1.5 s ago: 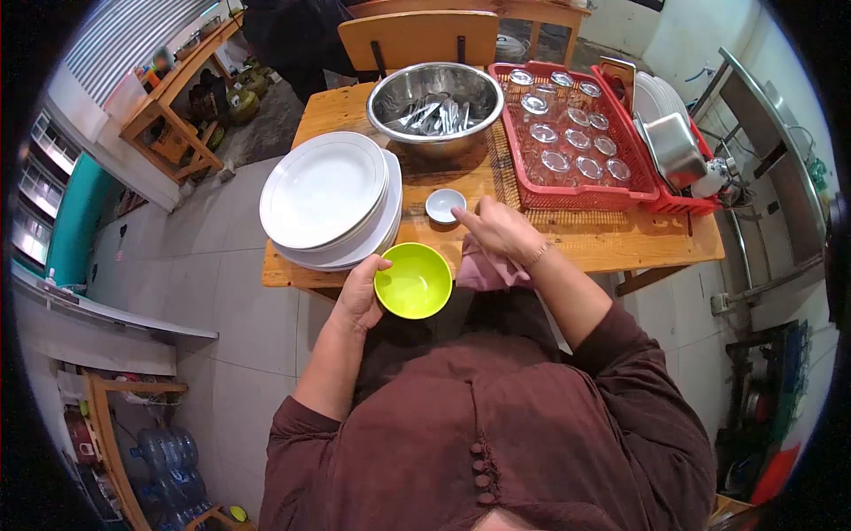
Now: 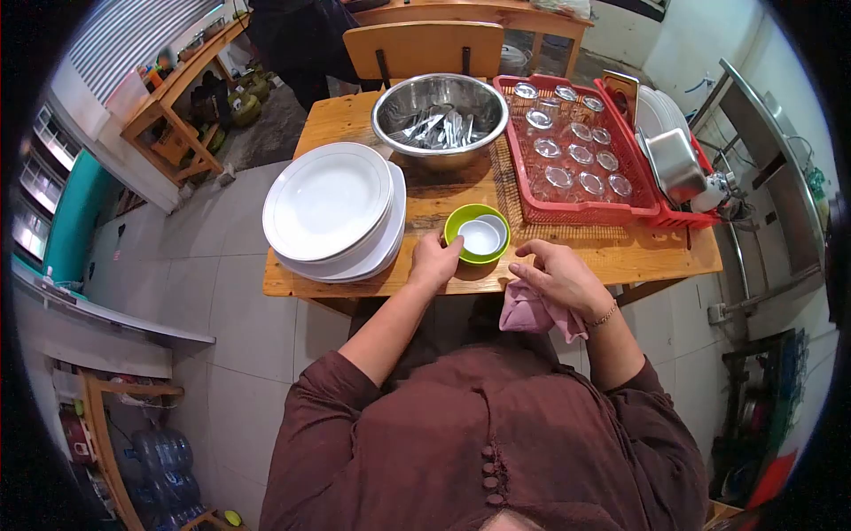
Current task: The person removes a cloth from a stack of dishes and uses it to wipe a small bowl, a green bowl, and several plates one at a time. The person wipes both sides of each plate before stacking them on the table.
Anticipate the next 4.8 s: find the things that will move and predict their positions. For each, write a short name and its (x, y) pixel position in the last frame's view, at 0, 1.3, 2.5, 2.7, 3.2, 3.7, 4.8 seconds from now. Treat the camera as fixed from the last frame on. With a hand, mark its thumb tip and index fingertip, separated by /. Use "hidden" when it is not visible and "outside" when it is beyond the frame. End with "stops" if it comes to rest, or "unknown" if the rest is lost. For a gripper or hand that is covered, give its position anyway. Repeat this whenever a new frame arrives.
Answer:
pink cloth: (535, 311) (518, 231) (479, 146) (492, 179) (525, 235) (446, 142) (451, 267)
round white plate: (327, 200) (325, 164) (324, 161) (325, 161) (309, 168) (298, 167) (441, 268)
stack of white plates: (335, 216) (333, 182) stops
left hand: (457, 238)/(449, 238) (326, 226)/(333, 221) (266, 199)/(247, 204) (300, 192)/(272, 191) (277, 194)/(266, 197) (254, 188)/(258, 182) (370, 237)/(387, 229)
right hand: (515, 268)/(527, 256) (494, 155)/(488, 169) (481, 101)/(464, 110) (495, 125)/(471, 130) (543, 181)/(518, 174) (484, 83)/(446, 93) (456, 228)/(465, 221)

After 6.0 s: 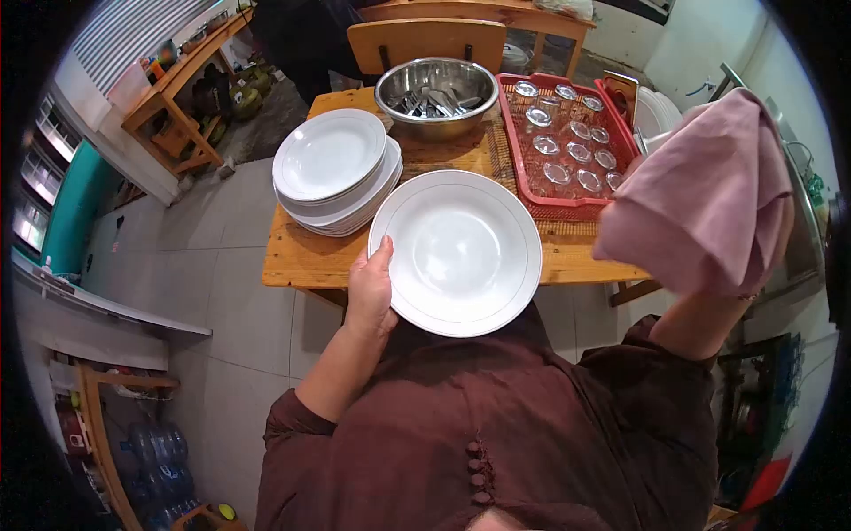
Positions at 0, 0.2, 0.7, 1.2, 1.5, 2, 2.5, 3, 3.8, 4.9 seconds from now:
green plastic bowl: (477, 226) (477, 226) (477, 226) (477, 226) (477, 226) (470, 219) (535, 262) (604, 240) (613, 250) (613, 250)
small white bowl: (473, 230) (473, 230) (473, 230) (473, 230) (473, 230) (469, 222) (531, 266) (600, 239) stops
pink cloth: (698, 196) (715, 210) (480, 277) (446, 287) (346, 275) (345, 288) (388, 280) (448, 272) (420, 241) (433, 275)
round white plate: (455, 252) (465, 253) (459, 257) (422, 256) (323, 270) (324, 280) (365, 273) (425, 263) (412, 257) (455, 275)
left hand: (388, 236)/(402, 226) (399, 233)/(414, 224) (395, 236)/(412, 226) (350, 240)/(372, 233) (242, 279)/(265, 264) (242, 290)/(270, 272) (286, 270)/(315, 258) (354, 251)/(377, 243) (351, 260)/(360, 243) (405, 277)/(412, 248)
right hand: (747, 169)/(739, 123) (754, 154)/(731, 119) (458, 271)/(424, 243) (450, 263)/(448, 241) (510, 214)/(517, 228) (483, 235)/(482, 236) (554, 277)/(548, 278) (613, 253)/(606, 259) (413, 285)/(382, 256) (382, 222)/(397, 219)

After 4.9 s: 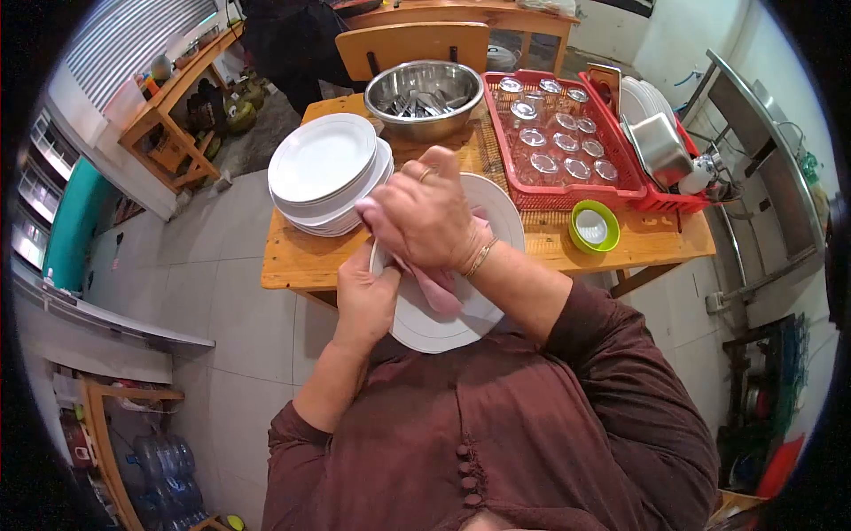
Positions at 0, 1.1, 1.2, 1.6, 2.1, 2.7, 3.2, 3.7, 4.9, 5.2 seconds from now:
pink cloth: (423, 259) (625, 146) (623, 143) (413, 241) (428, 251) (501, 141) (425, 160) (468, 164) (393, 241) (423, 209)
round white plate: (447, 263) (412, 259) (417, 258) (413, 224) (429, 201) (411, 233) (432, 255) (416, 233) (412, 286) (357, 226)
left hand: (397, 265)/(402, 237) (355, 262)/(356, 244) (356, 254)/(361, 240) (344, 222)/(373, 214) (350, 216)/(363, 196) (356, 230)/(355, 214) (380, 254)/(377, 222) (352, 224)/(362, 208) (347, 271)/(341, 236) (301, 247)/(292, 227)
right hand: (371, 210)/(386, 207) (656, 76)/(627, 67) (625, 69)/(606, 55) (413, 257)/(397, 222) (377, 248)/(370, 218) (497, 121)/(493, 116) (429, 111)/(444, 124) (488, 86)/(476, 102) (363, 234)/(385, 195) (424, 214)/(421, 208)

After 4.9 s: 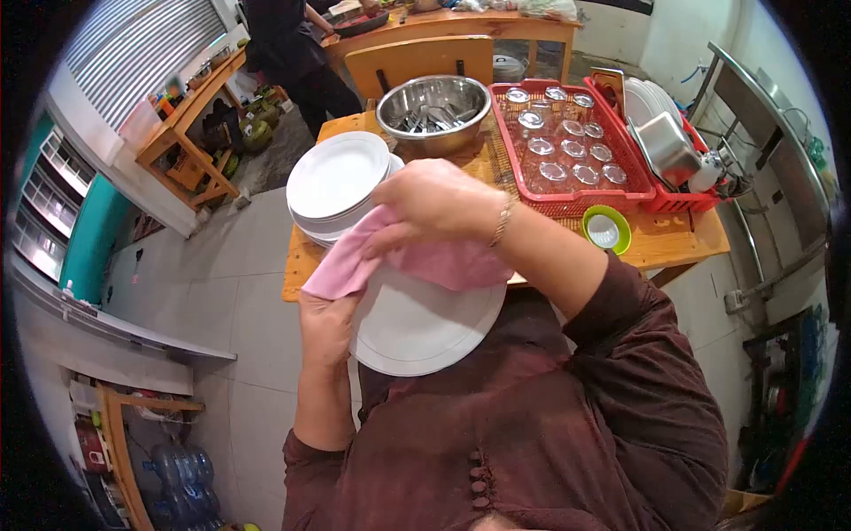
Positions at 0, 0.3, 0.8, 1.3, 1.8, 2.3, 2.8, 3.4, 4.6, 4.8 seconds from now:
pink cloth: (406, 252) (434, 221) (422, 226) (428, 206) (443, 268) (450, 222) (511, 136) (429, 255) (401, 249) (408, 259)
round white plate: (425, 295) (372, 239) (422, 272) (413, 260) (372, 206) (402, 268) (433, 275) (436, 239) (377, 228) (399, 237)
left hand: (363, 282)/(357, 249) (320, 260)/(311, 242) (365, 275)/(367, 227) (357, 268)/(347, 237) (334, 253)/(317, 232) (341, 264)/(344, 237) (373, 258)/(382, 249) (375, 241)/(387, 230) (327, 235)/(335, 225) (340, 231)/(352, 221)
right hand: (377, 246)/(397, 209) (435, 226)/(433, 221) (450, 223)/(445, 218) (450, 198)/(449, 192) (428, 251)/(420, 257) (445, 226)/(449, 227) outside (419, 232)/(435, 173) (394, 288)/(413, 283) (418, 237)/(428, 229)

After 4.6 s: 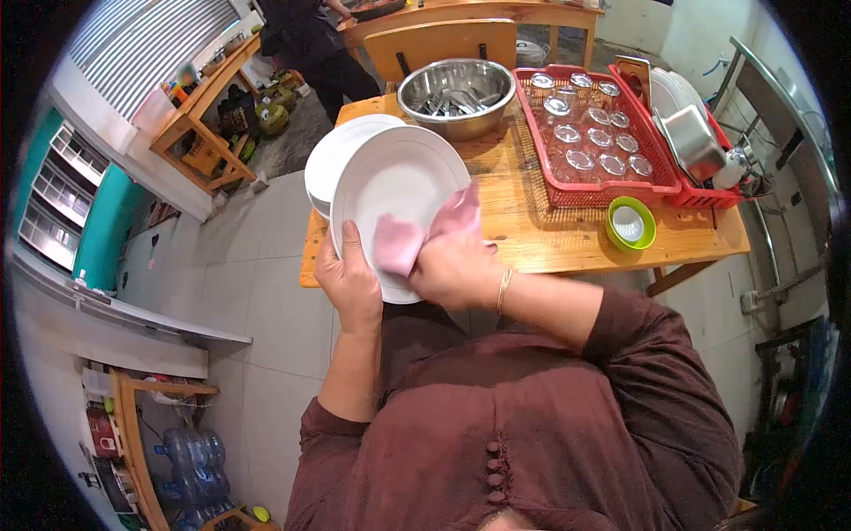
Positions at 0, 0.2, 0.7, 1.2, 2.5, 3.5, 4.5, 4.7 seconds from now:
pink cloth: (425, 236) (433, 247) (473, 288) (513, 208) (447, 245) (485, 160) (481, 239) (471, 240)
round white plate: (402, 214) (424, 223) (418, 225) (397, 261) (357, 325) (383, 258) (442, 284) (442, 291)
left hand: (349, 221)/(356, 211) (363, 217)/(374, 207) (351, 224)/(358, 211) (397, 261)/(412, 232) (367, 263)/(395, 240) (381, 253)/(416, 238) (387, 284)/(398, 226) (400, 274)/(408, 254)
right hand: (417, 276)/(436, 271) (444, 224)/(453, 216) (453, 294)/(460, 286) (558, 136)/(519, 120) (393, 218)/(373, 196) (483, 170)/(475, 152) (464, 273)/(448, 243) (459, 279)/(441, 253)

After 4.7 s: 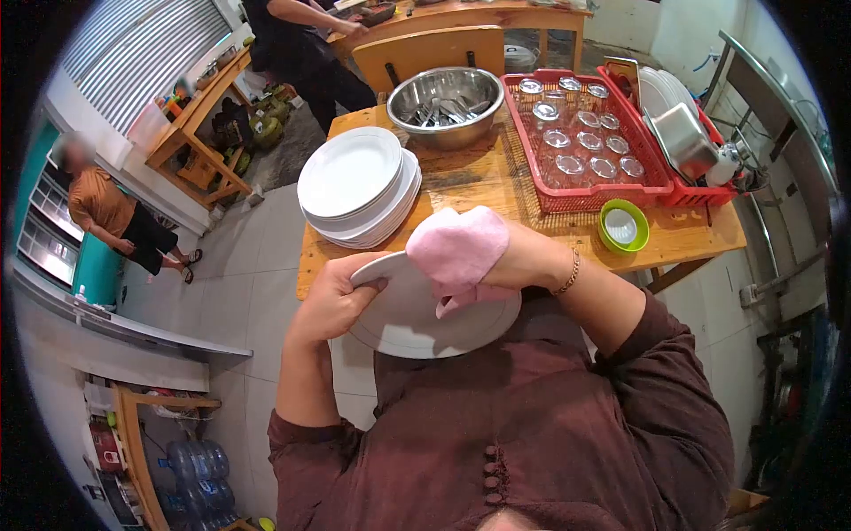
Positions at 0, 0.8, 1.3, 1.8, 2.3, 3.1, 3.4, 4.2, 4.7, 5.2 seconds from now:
pink cloth: (459, 252) (472, 212) (422, 330) (377, 263) (421, 244) (503, 197) (413, 218) (482, 248) (504, 198) (466, 242)
round white plate: (432, 303) (416, 266) (377, 213) (422, 231) (387, 223) (386, 237) (412, 301) (393, 247) (428, 245) (443, 312)
left hand: (391, 288)/(398, 267) (353, 271)/(349, 246) (330, 250)/(318, 236) (356, 251)/(349, 229) (346, 244)/(338, 228) (334, 258)/(319, 239) (376, 287)/(379, 257) (337, 262)/(326, 241) (359, 274)/(342, 237) (396, 301)/(405, 276)
right hand: (449, 291)/(430, 266) (474, 207)/(462, 167) (428, 324)/(434, 315) (383, 294)/(367, 263) (423, 279)/(434, 274) (488, 200)/(484, 177) (391, 292)/(385, 274) (469, 238)/(466, 221) (486, 207)/(489, 196) (465, 275)/(474, 250)

